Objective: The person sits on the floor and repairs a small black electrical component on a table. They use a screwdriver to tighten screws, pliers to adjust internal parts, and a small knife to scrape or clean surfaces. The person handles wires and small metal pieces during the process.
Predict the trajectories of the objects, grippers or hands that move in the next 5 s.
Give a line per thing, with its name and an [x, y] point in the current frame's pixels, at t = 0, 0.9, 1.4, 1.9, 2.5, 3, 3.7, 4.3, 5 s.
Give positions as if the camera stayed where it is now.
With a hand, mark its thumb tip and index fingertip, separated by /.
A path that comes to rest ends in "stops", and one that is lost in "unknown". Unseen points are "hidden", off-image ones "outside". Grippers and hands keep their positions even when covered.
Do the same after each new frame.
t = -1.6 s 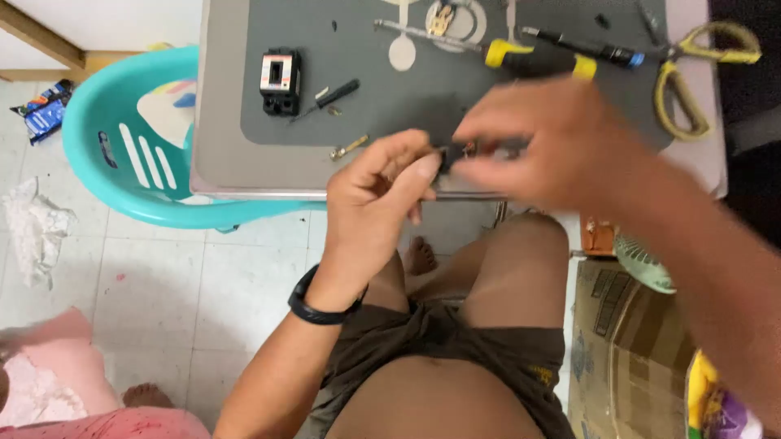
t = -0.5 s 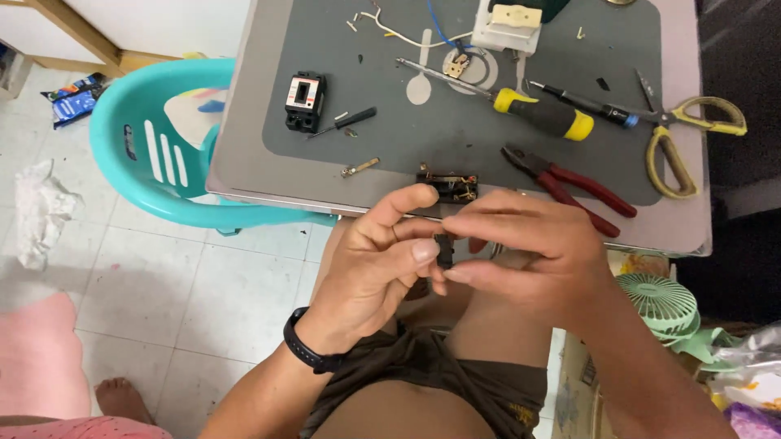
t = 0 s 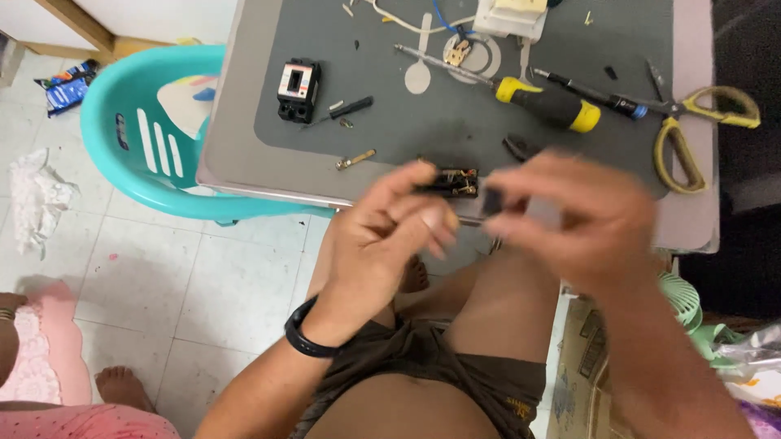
black circuit breaker base: [449, 182] [436, 179] [434, 181] [433, 180] [441, 179] [437, 181] [438, 183] [449, 187] [438, 184]
brass contact strip: [356, 159] [356, 159] [356, 159] [356, 159] [360, 157] [431, 194] [437, 192] [439, 192] [433, 190]
left hand: [435, 218]/[433, 173] [424, 198]/[414, 146] [420, 197]/[413, 148] [416, 195]/[412, 147] [341, 171]/[336, 176] [406, 199]/[411, 191] [417, 189]/[402, 204] [416, 191]/[416, 190] [419, 190]/[422, 183]
right hand: [494, 206]/[494, 190] [460, 184]/[449, 162] [455, 185]/[445, 165] [452, 188]/[446, 169] [457, 190]/[454, 171] [454, 194]/[450, 170] [456, 180]/[450, 172] [458, 176]/[448, 176] [447, 188]/[444, 187]

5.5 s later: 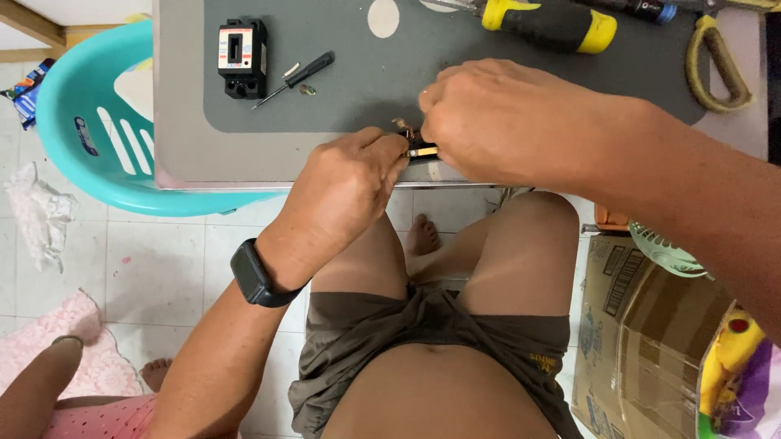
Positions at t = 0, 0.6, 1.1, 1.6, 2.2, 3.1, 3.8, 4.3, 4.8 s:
black circuit breaker base: [420, 144] [424, 145] [430, 141] [427, 143] [430, 138] [447, 142] [451, 144] stops
brass contact strip: [422, 152] [429, 155] [435, 150] [433, 153] [432, 151] [439, 151] stops
left hand: [399, 156]/[399, 157] [408, 159]/[411, 152] [418, 156]/[421, 144] [422, 170]/[412, 143] [433, 170]/[437, 156] [416, 156]/[421, 145] [415, 158]/[425, 153] [418, 155]/[421, 160] [417, 152]/[421, 157]
right hand: [464, 135]/[479, 149] [478, 138]/[481, 160] [462, 136]/[474, 142] [454, 138]/[463, 152] [461, 122]/[446, 145] [454, 122]/[455, 135] [447, 134]/[465, 137] [458, 130]/[452, 135] [443, 136]/[493, 134]

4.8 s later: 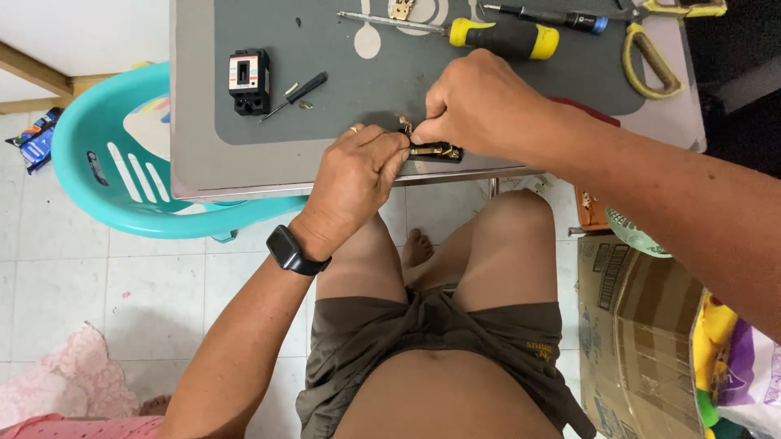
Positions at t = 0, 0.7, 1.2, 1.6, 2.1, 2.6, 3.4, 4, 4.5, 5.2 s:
black circuit breaker base: [433, 149] [431, 144] [429, 131] stops
small black plastic switch lever: hidden [446, 62] [476, 125] [426, 96] [380, 107] [345, 116] [384, 120] [420, 133] [426, 145] [433, 159]
left hand: [404, 146]/[407, 151] [403, 148]/[407, 150] [390, 150]/[396, 98] [463, 95]/[466, 54] [368, 99]/[378, 91] [316, 128]/[328, 96] [381, 139]/[384, 110] [417, 142]/[415, 129] [424, 156]/[429, 139] [421, 157]/[446, 138]
right hand: [425, 135]/[467, 127] [455, 64]/[448, 61] [484, 129]/[482, 111] [455, 75]/[440, 49] [450, 160]/[476, 129] [461, 141]/[462, 119] [440, 145]/[447, 133] [434, 152]/[415, 149] [439, 159]/[423, 170] [442, 170]/[419, 170]

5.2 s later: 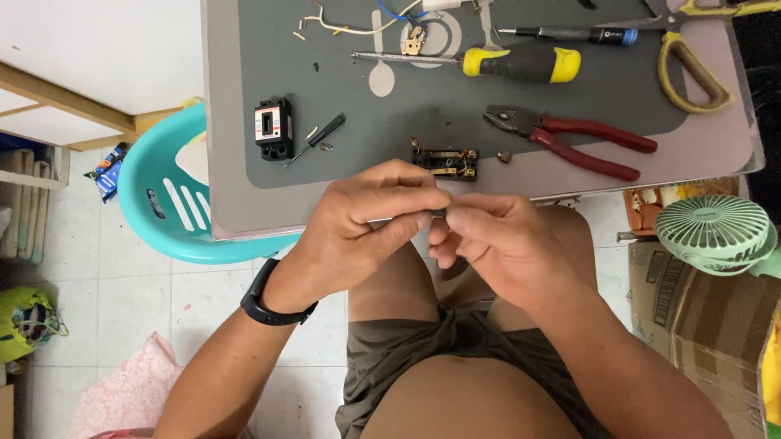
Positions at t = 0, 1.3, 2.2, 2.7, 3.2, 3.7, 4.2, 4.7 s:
black circuit breaker base: [444, 162] [444, 162] [446, 166] [439, 168] [439, 173] [439, 177] [438, 178] [431, 174]
small black plastic switch lever: [438, 212] [456, 219] [453, 159] [445, 163] stops
left hand: [423, 216]/[446, 198] [457, 227]/[464, 218] [445, 170]/[451, 156] [439, 178]/[440, 159] [442, 183]/[449, 164] [442, 184]/[443, 169] [446, 183]/[448, 171] [439, 185]/[445, 151]
right hand: [452, 216]/[430, 214] [463, 214]/[471, 206] [451, 209]/[451, 172] [445, 203]/[440, 178] [451, 205]/[444, 181] [456, 197]/[476, 162] [457, 187]/[468, 177] [462, 184]/[471, 175]

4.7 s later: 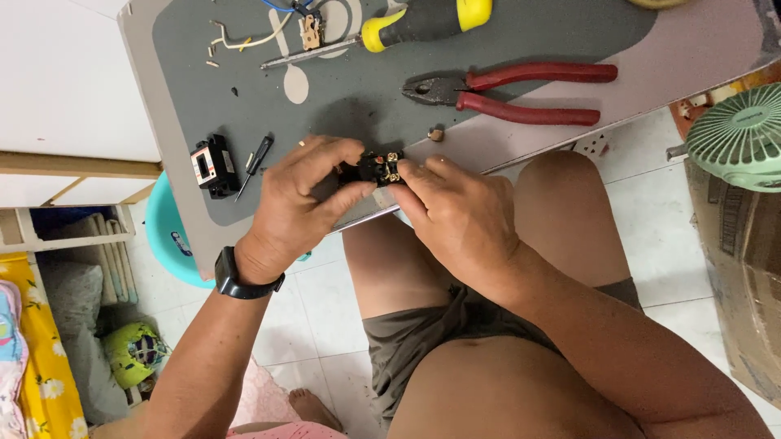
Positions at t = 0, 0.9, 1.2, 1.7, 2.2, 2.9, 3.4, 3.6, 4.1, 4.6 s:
black circuit breaker base: [372, 169] [376, 169] [379, 167] [377, 154] [370, 156] [361, 165] [358, 169] [353, 172] [353, 167] [361, 163]
left hand: [373, 185]/[363, 148] [368, 180]/[367, 162] [368, 184]/[367, 164] [370, 177]/[361, 157] [369, 177]/[361, 162] [369, 182]/[359, 161] [371, 182]/[359, 151] [374, 182]/[345, 131] [382, 187]/[334, 116] [388, 174]/[341, 114]
right hand: [390, 180]/[399, 167] [388, 182]/[398, 167] [393, 176]/[394, 166] [398, 164]/[400, 145] [459, 125]/[450, 115] [374, 166]/[354, 169] [370, 167]/[369, 172] [368, 169]/[356, 165] [366, 157]/[381, 182] [368, 162]/[362, 170]

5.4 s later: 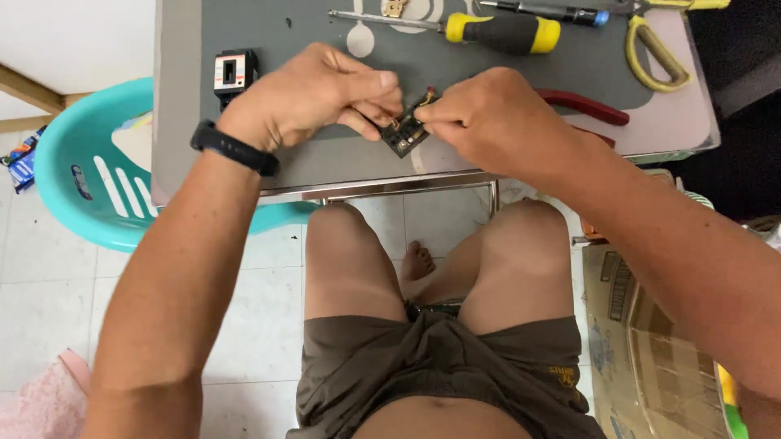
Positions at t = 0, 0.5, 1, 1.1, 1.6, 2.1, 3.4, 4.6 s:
brass and steel switch mechanism: [393, 7] [393, 7] [393, 7] [393, 7] [393, 7] [393, 7] outside [416, 96]
left hand: [398, 84]/[403, 102] [424, 112]/[411, 112] [424, 114]/[411, 112] [426, 112]/[411, 113] [428, 109]/[413, 112] [423, 109]/[408, 109] outside [398, 91]/[401, 82]
right hand: [428, 117]/[431, 131] [436, 116]/[463, 145] [456, 108]/[441, 116] [449, 105]/[457, 142] [427, 118]/[444, 131] [427, 118]/[440, 93] [429, 108]/[443, 105] [433, 115]/[422, 94]

